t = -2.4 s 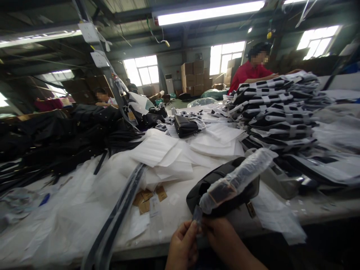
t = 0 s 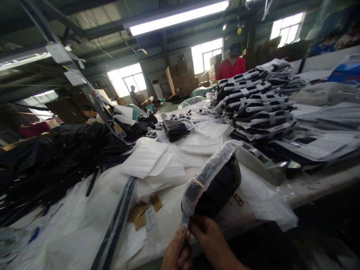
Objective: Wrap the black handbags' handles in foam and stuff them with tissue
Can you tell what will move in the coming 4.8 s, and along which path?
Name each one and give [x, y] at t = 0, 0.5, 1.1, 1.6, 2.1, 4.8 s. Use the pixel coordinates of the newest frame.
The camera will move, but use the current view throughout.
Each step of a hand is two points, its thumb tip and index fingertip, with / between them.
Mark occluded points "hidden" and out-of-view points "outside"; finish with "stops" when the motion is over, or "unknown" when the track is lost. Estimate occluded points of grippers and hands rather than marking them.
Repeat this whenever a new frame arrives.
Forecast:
black handbag with wrapped handle: [213, 184] [212, 185] [209, 188] [203, 197] [228, 201] [214, 187]
right hand: [184, 221]/[181, 220] [180, 219]/[181, 224] [184, 219]/[175, 226] [229, 170]/[219, 164] [207, 106]/[196, 135] [180, 240]/[184, 262]

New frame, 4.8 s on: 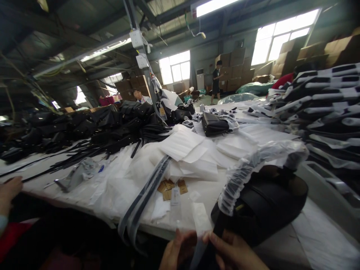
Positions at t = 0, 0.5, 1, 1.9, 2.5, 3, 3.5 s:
small clear plastic sleeve: [200, 225] [193, 227] [181, 255] [198, 258] [216, 229] [214, 230] [215, 226]
left hand: [179, 223]/[198, 229] [193, 212]/[192, 213] [187, 248]/[184, 248] [207, 233]/[207, 238] [225, 210]/[224, 212] [215, 216]/[215, 220] [211, 226]/[218, 218]
right hand: [210, 231]/[205, 251] [213, 236]/[204, 242] [217, 221]/[209, 220] [215, 226]/[206, 224] [226, 215]/[215, 221] [222, 210]/[218, 225] [219, 207]/[214, 220]

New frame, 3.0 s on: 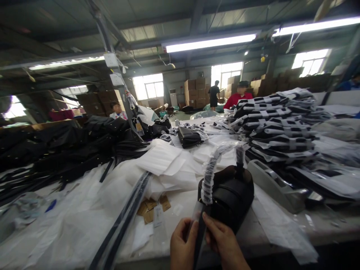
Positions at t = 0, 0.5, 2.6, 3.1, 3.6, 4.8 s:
black handbag with wrapped handle: [228, 197] [228, 195] hidden hidden [229, 206] [228, 202]
small clear plastic sleeve: [199, 236] [200, 231] hidden hidden [202, 231] [196, 251]
left hand: [198, 221]/[199, 226] [196, 233]/[201, 223] unknown
right hand: [203, 213]/[202, 230] [200, 211]/[198, 226] [288, 177]/[288, 180] [306, 191]/[307, 195] [303, 192]/[309, 202] [201, 234]/[207, 253]

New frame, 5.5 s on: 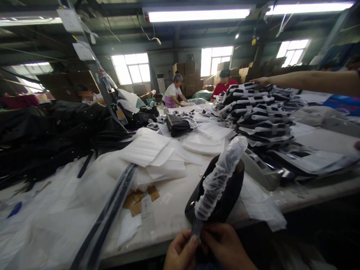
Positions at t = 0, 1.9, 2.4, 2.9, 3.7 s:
black handbag with wrapped handle: [217, 187] [213, 194] [212, 193] [212, 192] [207, 196]
left hand: [195, 236]/[198, 241] [180, 208]/[183, 202] unknown
right hand: [195, 228]/[197, 246] [241, 203]/[237, 193] unknown

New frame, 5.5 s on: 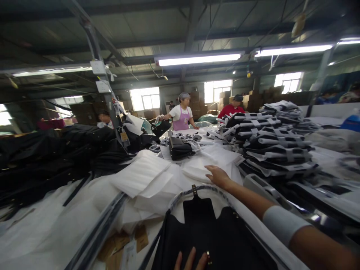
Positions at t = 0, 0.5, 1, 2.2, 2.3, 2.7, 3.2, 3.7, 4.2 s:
black handbag with wrapped handle: hidden hidden [191, 253] [205, 254] stops
white foam sheet: [207, 165] [203, 168] [211, 230] [203, 249] [205, 246] [207, 246] [205, 246] stops
right hand: [204, 174]/[204, 169] [202, 158]/[204, 155] [212, 268]/[198, 250] outside/[203, 265] outside/[203, 262] outside/[207, 248] outside/[204, 255] outside/[206, 256] outside/[205, 261]

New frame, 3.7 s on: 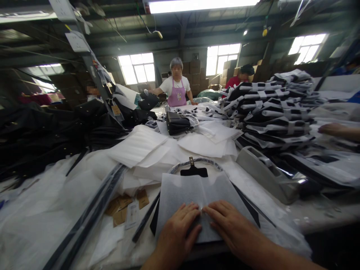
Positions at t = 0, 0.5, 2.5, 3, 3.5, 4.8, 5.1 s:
black handbag with wrapped handle: [200, 208] [200, 208] [200, 208] [200, 208] [198, 211] [199, 217] [199, 217]
white foam sheet: [199, 205] [198, 204] hidden [194, 184] [197, 183] [199, 195] [200, 203]

